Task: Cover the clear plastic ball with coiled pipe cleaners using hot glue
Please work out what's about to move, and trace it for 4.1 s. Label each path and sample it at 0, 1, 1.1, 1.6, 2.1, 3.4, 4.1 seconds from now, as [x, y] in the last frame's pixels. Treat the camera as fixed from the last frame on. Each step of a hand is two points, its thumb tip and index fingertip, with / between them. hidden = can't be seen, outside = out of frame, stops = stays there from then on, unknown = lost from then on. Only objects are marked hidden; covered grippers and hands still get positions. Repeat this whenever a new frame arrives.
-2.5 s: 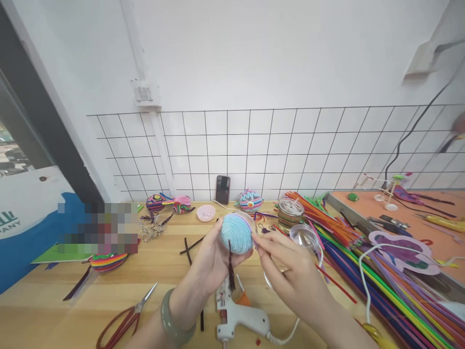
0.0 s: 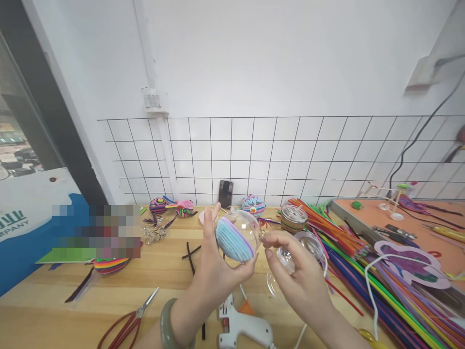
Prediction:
clear plastic ball with blue pipe cleaner coil: [238, 236] [235, 232] [235, 232] [238, 235] [240, 236] [213, 216] [208, 215]
purple pipe cleaner: [244, 240] [250, 272] [250, 272] [247, 261] [248, 259] [229, 250] [220, 243]
white hot glue gun: [240, 324] [240, 324] [240, 324] [240, 324] [240, 324] [240, 324] [228, 315]
left hand: [251, 258]/[212, 206] [241, 230]/[212, 212] [240, 229]/[213, 212] [241, 232]/[219, 216] [243, 234]/[220, 216] [216, 214]/[202, 198] [203, 206]/[211, 208]
right hand: [269, 251]/[263, 242] [262, 253]/[261, 252] [253, 264]/[257, 259] [251, 272]/[241, 259] [254, 270]/[243, 259] [261, 265]/[251, 257] [249, 337]/[237, 312]

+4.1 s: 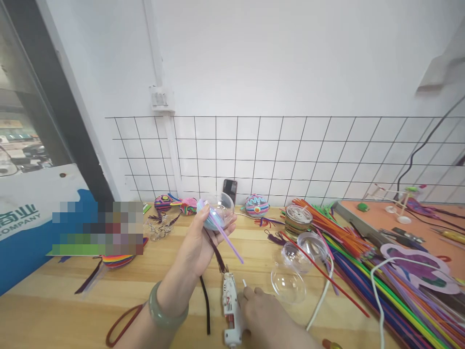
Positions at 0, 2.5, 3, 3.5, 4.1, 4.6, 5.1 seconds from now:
clear plastic ball with blue pipe cleaner coil: [216, 212] hidden [60, 220] [180, 215] [238, 236] [250, 246] [254, 247]
purple pipe cleaner: [228, 240] hidden [99, 311] [193, 291] [264, 262] [283, 267] [294, 269]
red-handled scissors: [126, 322] hidden hidden [184, 324] [272, 297] [272, 284] [277, 283]
white hot glue gun: [233, 311] [243, 320] stops

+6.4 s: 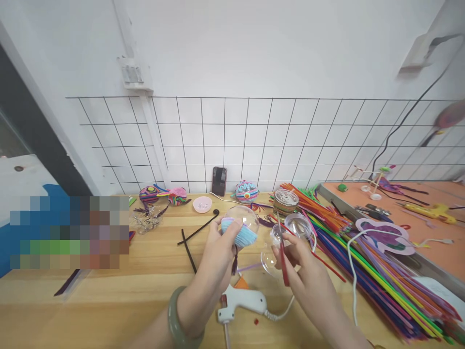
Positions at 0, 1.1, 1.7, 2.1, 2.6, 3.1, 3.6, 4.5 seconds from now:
clear plastic ball with blue pipe cleaner coil: [240, 227] [236, 222] [235, 219] [244, 227] [245, 226] [209, 203] [192, 197] [199, 201]
red-handled scissors: [282, 252] hidden [249, 250] stops
white hot glue gun: [238, 300] [238, 300] [238, 300] [238, 300] [238, 300] [238, 300] [224, 295] [275, 230]
left hand: [240, 218]/[232, 218] [237, 213]/[230, 208] [235, 211]/[231, 205] [247, 222]/[237, 212] [248, 220]/[238, 211] [208, 197]/[207, 195] [185, 189]/[188, 187] [196, 192]/[197, 193]

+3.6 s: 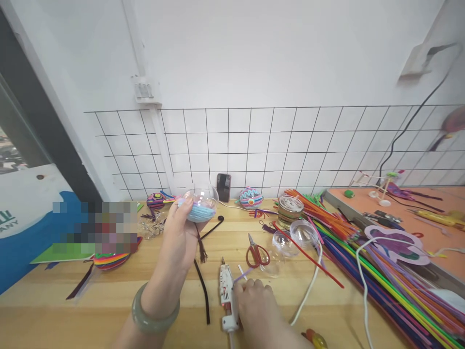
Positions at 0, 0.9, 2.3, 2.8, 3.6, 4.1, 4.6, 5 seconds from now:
clear plastic ball with blue pipe cleaner coil: [198, 204] [205, 207] [217, 212] [217, 212] [218, 213] [215, 211] [210, 209] [197, 204]
white hot glue gun: [230, 302] [277, 236] [271, 239] [271, 239] [272, 239] [271, 240] [276, 240] [280, 237]
left hand: [192, 196]/[195, 194] [202, 198]/[203, 199] [212, 204]/[214, 205] [212, 203]/[215, 204] [212, 204]/[216, 203] [208, 202]/[212, 202] [205, 200]/[208, 203] [195, 195]/[193, 195]
right hand: [249, 295]/[240, 294] [265, 248]/[262, 264] [262, 255]/[279, 285] [263, 254]/[279, 283] [262, 255]/[280, 284] [263, 255]/[281, 282] [266, 255]/[291, 291] [271, 251]/[284, 286]

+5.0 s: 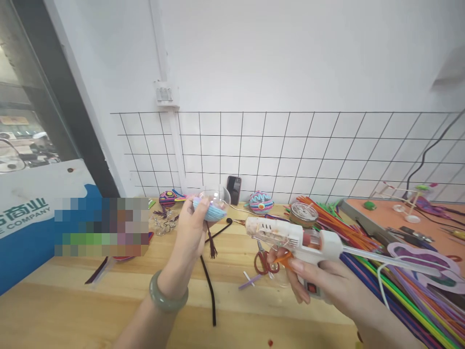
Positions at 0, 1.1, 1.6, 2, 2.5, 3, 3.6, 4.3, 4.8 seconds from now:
clear plastic ball with blue pipe cleaner coil: [211, 204] [225, 210] [233, 215] [231, 214] [229, 213] [228, 212] [235, 216] stops
red-handled scissors: [264, 260] [264, 260] [263, 251] [258, 252] [271, 235] [279, 266] [290, 261] [305, 256] [313, 252]
white hot glue gun: [298, 243] [239, 301] stops
left hand: [211, 195]/[207, 195] [226, 204]/[218, 201] [231, 206]/[229, 204] [227, 204]/[227, 205] [225, 204]/[224, 203] [227, 206]/[218, 202] [235, 213]/[224, 207] stops
right hand: [285, 257]/[298, 295] [256, 287]/[247, 291] [252, 271]/[256, 263] [260, 265]/[265, 261] [269, 245]/[265, 236] [246, 269]/[240, 254] [245, 270]/[234, 257] [246, 270]/[244, 279] [245, 271]/[246, 280]

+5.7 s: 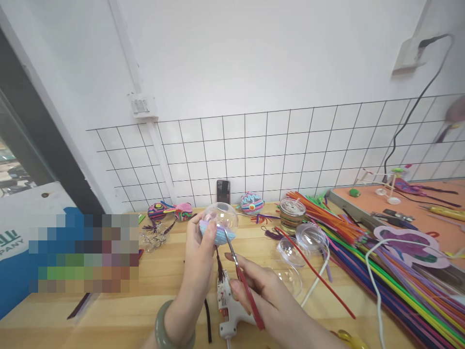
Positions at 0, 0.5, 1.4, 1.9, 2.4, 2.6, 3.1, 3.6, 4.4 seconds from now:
left hand: [213, 218]/[210, 213] [206, 218]/[211, 215] [198, 215]/[212, 215] [200, 216]/[212, 214] [215, 220]/[210, 215] stops
right hand: [228, 281]/[232, 291] [228, 279]/[231, 289] [229, 279]/[229, 288] [228, 279]/[223, 282] [228, 278]/[233, 290] [227, 280]/[233, 292] [228, 280]/[231, 290] [228, 281]/[229, 290] [228, 281]/[234, 293]

